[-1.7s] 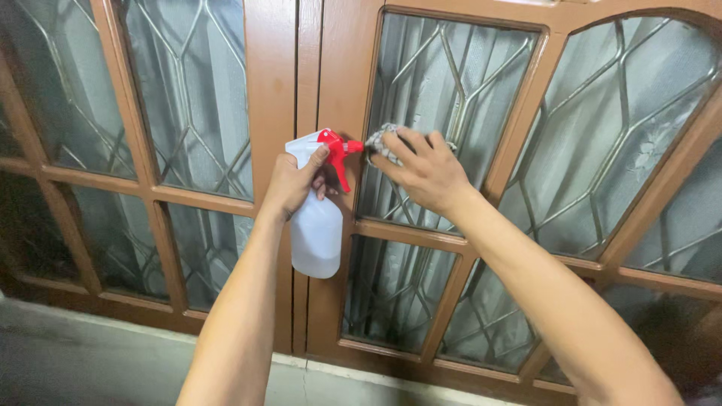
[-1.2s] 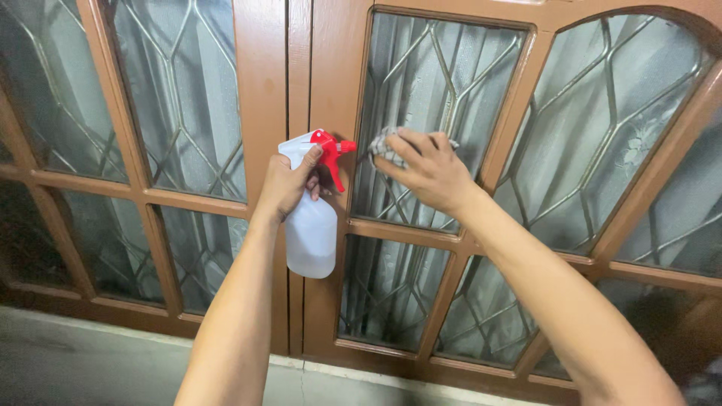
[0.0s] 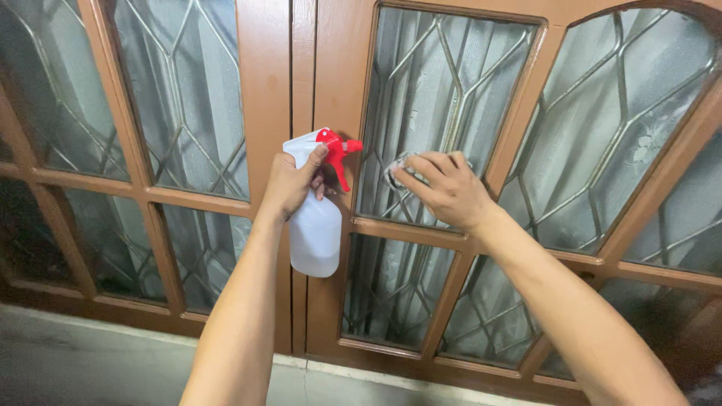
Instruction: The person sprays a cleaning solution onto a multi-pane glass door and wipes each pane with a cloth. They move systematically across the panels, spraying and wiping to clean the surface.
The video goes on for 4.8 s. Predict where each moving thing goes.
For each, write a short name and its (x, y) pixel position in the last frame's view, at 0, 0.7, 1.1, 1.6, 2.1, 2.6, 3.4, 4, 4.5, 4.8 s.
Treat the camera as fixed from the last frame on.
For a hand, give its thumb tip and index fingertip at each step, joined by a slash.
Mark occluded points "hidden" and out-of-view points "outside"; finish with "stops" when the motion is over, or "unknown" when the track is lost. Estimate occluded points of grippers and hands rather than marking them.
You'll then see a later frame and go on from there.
checkered cloth: (406, 173) (380, 188) (383, 191) (379, 202) (394, 211) (439, 221) (453, 237) (476, 193) (480, 181) (507, 96)
right hand: (417, 186)/(391, 168) (388, 209)/(369, 190) (388, 216)/(372, 196) (379, 226)/(364, 209) (387, 235)/(377, 214) (431, 241)/(416, 218) (453, 222)/(469, 226) (481, 184)/(495, 186) (487, 172)/(506, 162) (522, 78)/(534, 64)

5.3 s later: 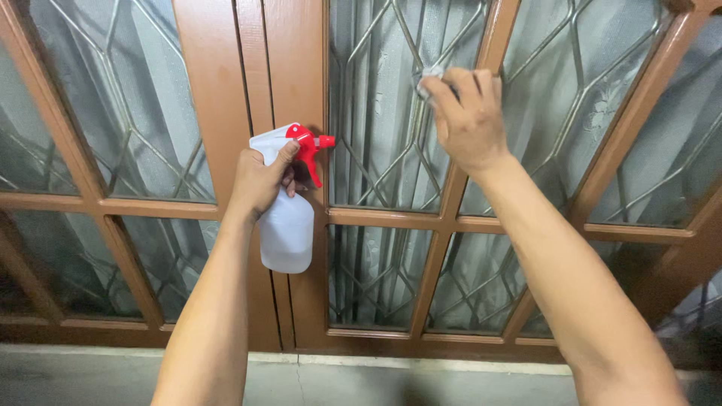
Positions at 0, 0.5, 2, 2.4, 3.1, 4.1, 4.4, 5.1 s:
white spray bottle with red trigger: (285, 204) (285, 203) (264, 196) (261, 196) (264, 194) (265, 201) stops
checkered cloth: (437, 83) (398, 193) (334, 126) (344, 152) (362, 197) (373, 200) (377, 208) (389, 210)
left hand: (296, 142)/(291, 170) (294, 141)/(291, 166) (266, 128)/(271, 150) (264, 128)/(266, 154) (256, 126)/(265, 150) (267, 133)/(271, 157) (269, 133)/(271, 157) (274, 134)/(274, 159)
right hand: (434, 103)/(426, 88) (412, 205)/(387, 195) (347, 138)/(315, 114) unknown

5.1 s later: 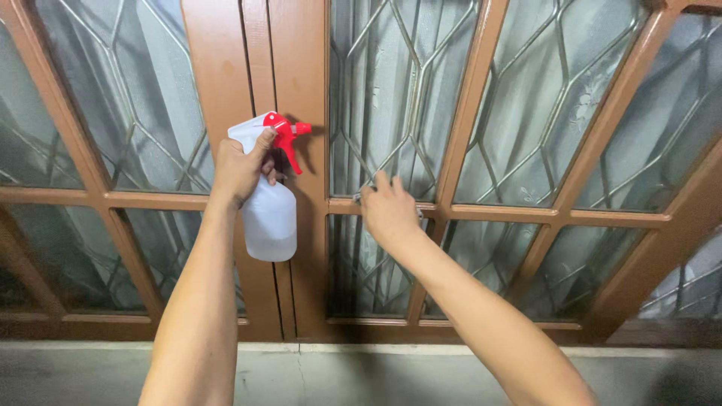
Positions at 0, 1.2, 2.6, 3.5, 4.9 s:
checkered cloth: (384, 201) (506, 12) (391, 153) (345, 55) (343, 24)
right hand: (364, 204)/(368, 199) (485, 4)/outside (385, 162)/(368, 151) (348, 82)/(340, 33) (361, 45)/(342, 24)

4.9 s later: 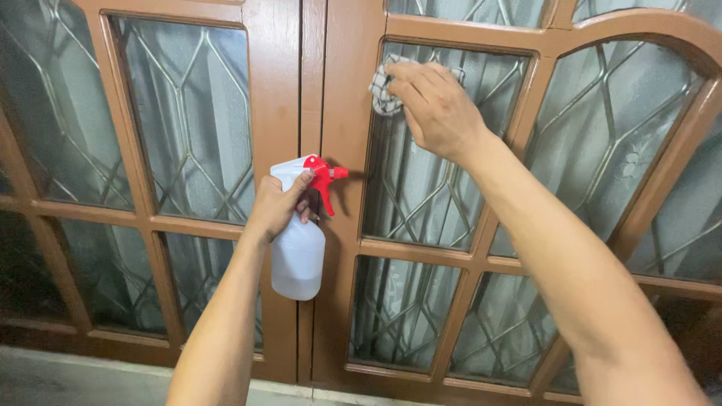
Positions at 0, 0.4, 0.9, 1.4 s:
checkered cloth: (396, 86) (398, 89) (403, 87) (410, 78)

